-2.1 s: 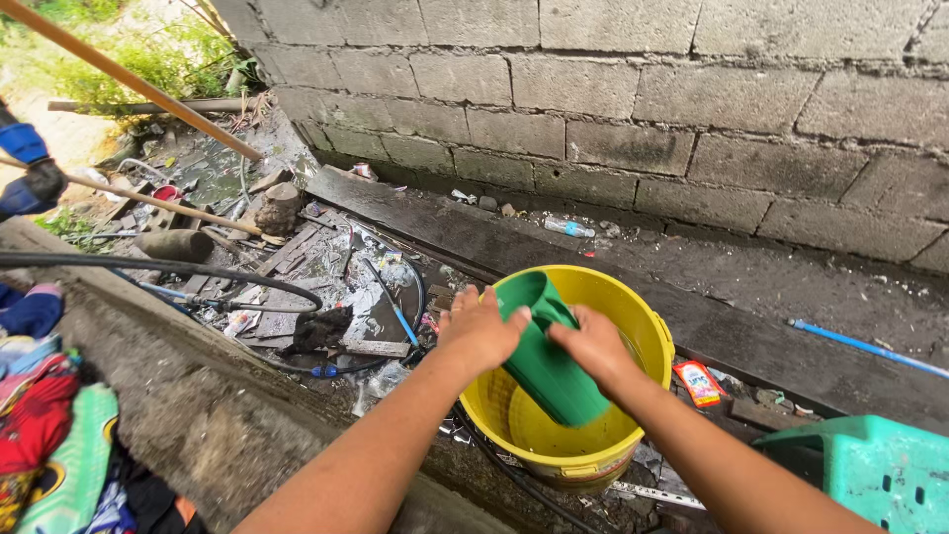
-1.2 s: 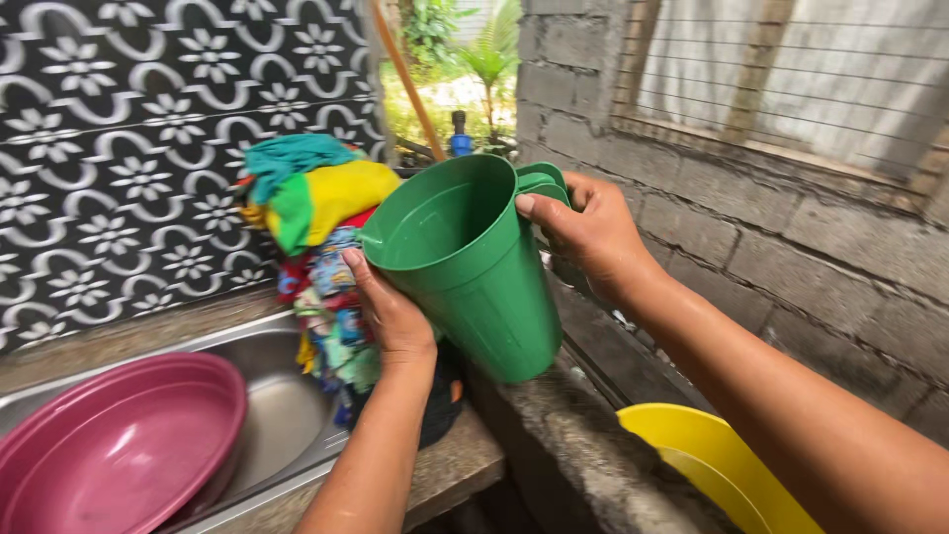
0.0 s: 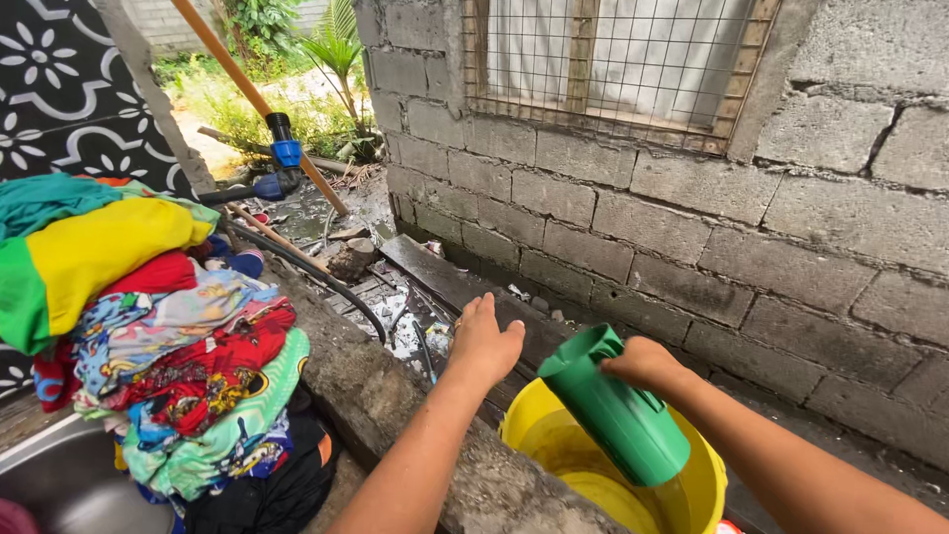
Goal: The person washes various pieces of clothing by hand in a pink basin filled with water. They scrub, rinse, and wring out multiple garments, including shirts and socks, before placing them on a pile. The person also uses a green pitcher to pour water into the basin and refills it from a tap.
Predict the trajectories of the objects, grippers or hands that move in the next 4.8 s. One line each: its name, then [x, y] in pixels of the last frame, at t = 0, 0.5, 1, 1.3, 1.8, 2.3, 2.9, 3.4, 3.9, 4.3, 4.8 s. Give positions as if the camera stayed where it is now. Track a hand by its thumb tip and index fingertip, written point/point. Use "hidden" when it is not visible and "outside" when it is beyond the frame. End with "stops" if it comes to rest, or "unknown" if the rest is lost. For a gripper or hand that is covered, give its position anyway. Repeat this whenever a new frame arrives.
green plastic pitcher: [615, 408] [622, 456] stops
black hose with blue fitting: [286, 151] [286, 151] [294, 156] [352, 144] [438, 190] [449, 219] [630, 389] [637, 450] [624, 458] [618, 448] [568, 369]
left hand: [519, 325]/[484, 292] [400, 263]/[370, 239] [309, 208]/[276, 188] [326, 210]/[289, 187] [400, 213]/[365, 190] [418, 238]/[381, 222] [566, 360]/[544, 332] [574, 396]/[554, 363] [572, 406]/[549, 374] [577, 412]/[550, 374] [540, 345]/[522, 321]
right hand: [601, 369]/[626, 367] [411, 279]/[422, 274] [309, 185]/[325, 200] [342, 170]/[347, 174] [436, 220]/[444, 220] [448, 238]/[449, 233] [604, 371]/[604, 375] [614, 431]/[620, 437] [591, 435]/[602, 445] [592, 428]/[596, 428] [536, 339]/[534, 338]

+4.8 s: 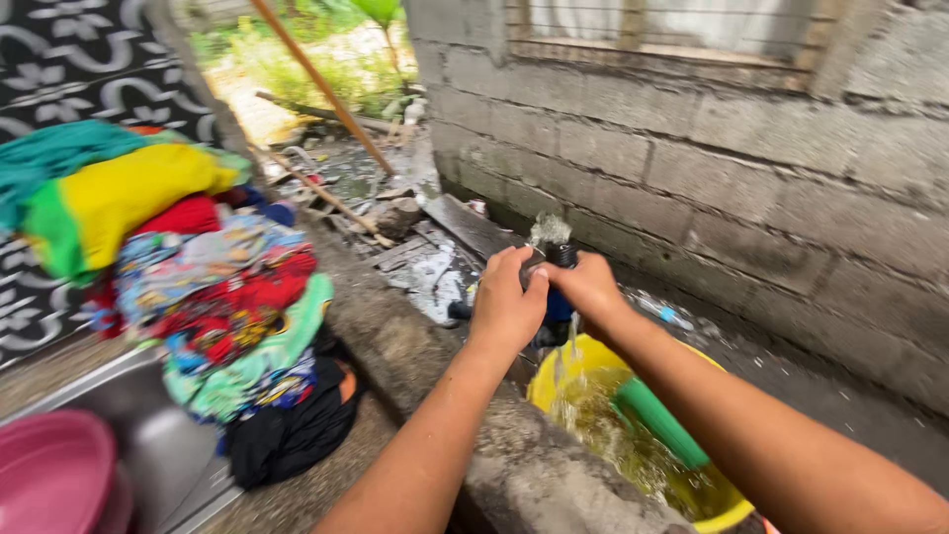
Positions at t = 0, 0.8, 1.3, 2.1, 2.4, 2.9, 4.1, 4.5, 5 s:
black hose with blue fitting: [559, 289] [185, 60] outside outside outside outside outside outside outside
pink plastic basin: [50, 478] [50, 478] [50, 478] [50, 478] outside [96, 507] outside stops
teal, yellow and green clothes bundle: [107, 185] [107, 185] [107, 185] [107, 185] [107, 185] [107, 185] [107, 185] [107, 185] [38, 202]
left hand: [540, 273]/[526, 251] [144, 309]/[136, 289] outside [54, 432]/[61, 429] outside [98, 474]/[103, 464] [18, 454]/[36, 445] [20, 426]/[39, 419] [110, 245]/[46, 211]
right hand: [542, 270]/[541, 271] [97, 2]/[149, 15] outside outside outside outside outside outside outside/[10, 310]

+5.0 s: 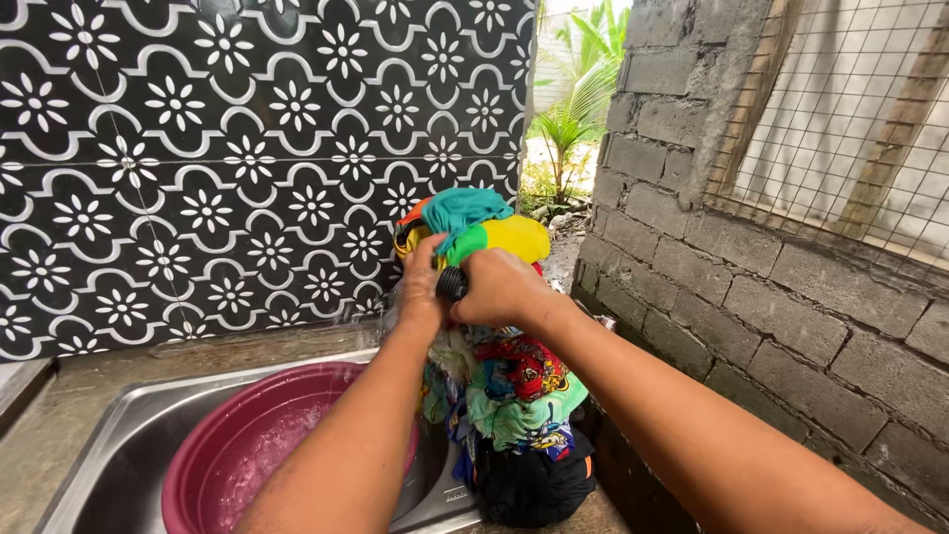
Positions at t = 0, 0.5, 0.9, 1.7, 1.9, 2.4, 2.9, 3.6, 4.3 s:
black hose with blue fitting: [454, 285] [444, 299] [444, 302] [455, 299] [458, 292] [471, 279] [463, 295] [457, 310] [463, 317]
teal, yellow and green clothes bundle: [477, 230] [343, 462] [292, 457] stops
mint, orange and maroon clothes bundle: [412, 231] [412, 231] [412, 231] [412, 231] [412, 231] [462, 228] [329, 397] [323, 399] [324, 387]
left hand: [461, 265]/[440, 233] [342, 396]/[353, 404] [374, 374]/[380, 373] [389, 354]/[387, 343] [428, 298]/[398, 284] [438, 273]/[431, 275] [376, 410]/[328, 410] [383, 367]/[360, 359] [383, 378]/[382, 365]
right hand: [459, 313]/[464, 291] [449, 329]/[466, 311] [455, 325]/[465, 308] [459, 325]/[468, 304] [460, 317]/[473, 300] [469, 302]/[482, 288] [463, 321]/[476, 299] [470, 333]/[474, 314] [477, 343]/[468, 317]

